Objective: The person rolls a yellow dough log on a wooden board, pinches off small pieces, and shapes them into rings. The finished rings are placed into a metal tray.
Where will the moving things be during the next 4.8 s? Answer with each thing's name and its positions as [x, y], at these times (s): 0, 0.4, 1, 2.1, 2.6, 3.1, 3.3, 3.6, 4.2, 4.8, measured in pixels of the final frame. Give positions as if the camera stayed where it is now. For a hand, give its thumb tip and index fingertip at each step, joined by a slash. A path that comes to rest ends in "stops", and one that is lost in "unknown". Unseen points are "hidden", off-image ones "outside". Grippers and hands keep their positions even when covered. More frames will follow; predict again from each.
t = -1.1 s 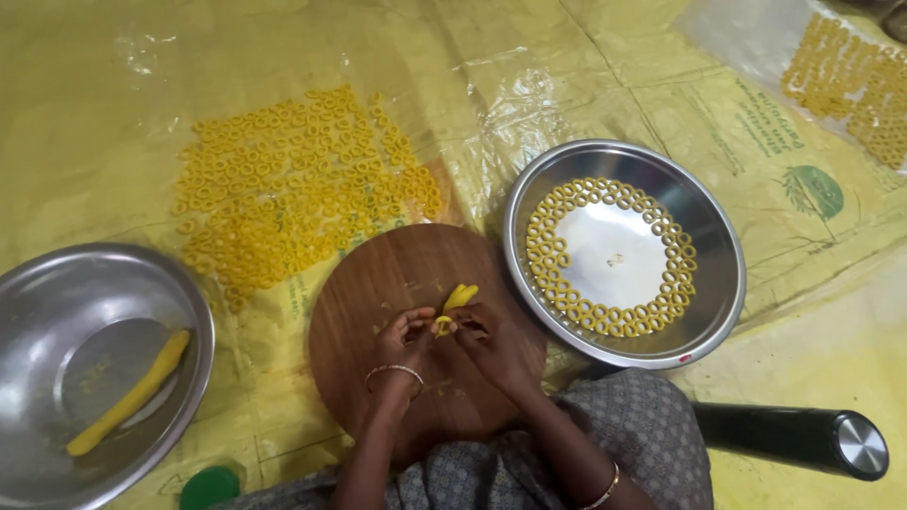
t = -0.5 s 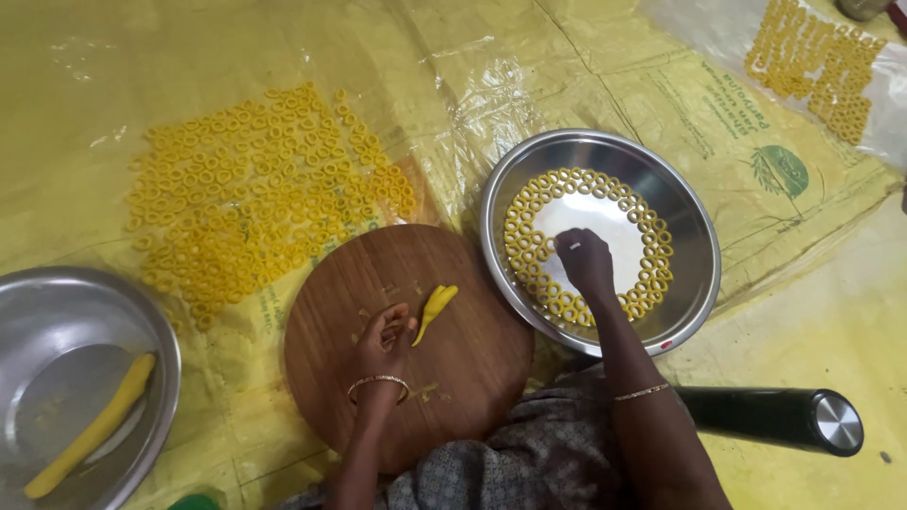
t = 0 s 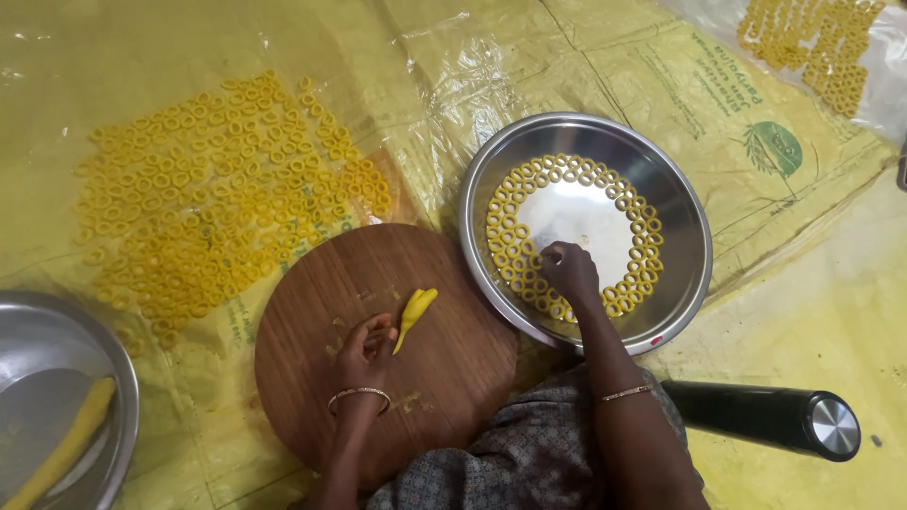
small yellow dough strip: [414, 312] [414, 312] [414, 312] [395, 344] [386, 326] [387, 336] [386, 341] [390, 338] stops
left hand: [395, 332]/[386, 318] [396, 330]/[388, 317] [389, 347]/[391, 337] [308, 397]/[302, 362] [329, 379]/[317, 361] [339, 372]/[318, 357] [343, 371]/[319, 361] [348, 371]/[322, 356] [346, 373]/[321, 362] [345, 374]/[320, 365]
right hand: [544, 261]/[543, 258] [548, 259]/[543, 258] [474, 291]/[469, 284] [387, 393]/[375, 357] [366, 355]/[350, 317] [369, 365]/[360, 324] [371, 375]/[362, 332] [376, 377]/[369, 334] [375, 364]/[371, 321] [375, 359]/[373, 316]

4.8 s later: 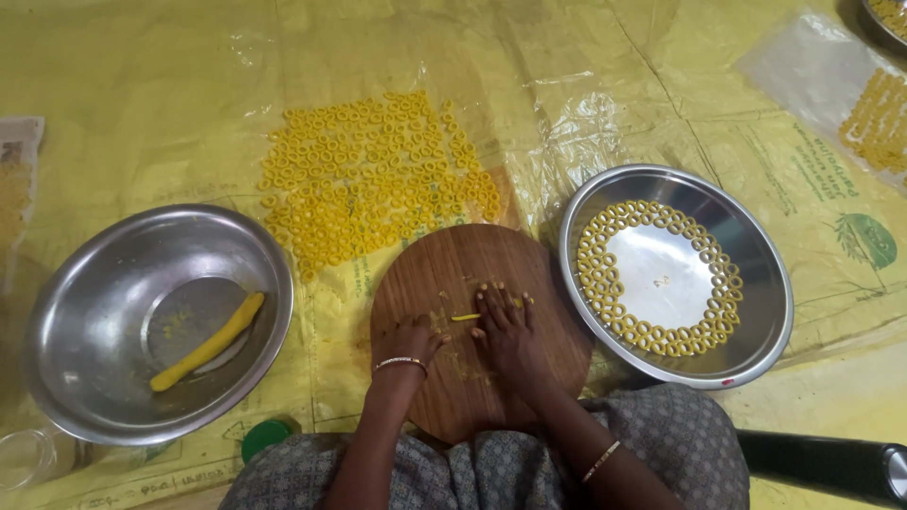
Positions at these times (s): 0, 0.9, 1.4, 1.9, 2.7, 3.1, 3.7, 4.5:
small yellow dough strip: [490, 312] [494, 316] [497, 318] [501, 315] [509, 321] [507, 309] [513, 323] [513, 309]
right hand: [474, 331]/[480, 293] [486, 340]/[491, 302] [490, 339]/[493, 301] [496, 341]/[500, 303] [506, 351]/[511, 310] [505, 329]/[509, 290] [513, 351]/[517, 310] [515, 321]/[521, 283]

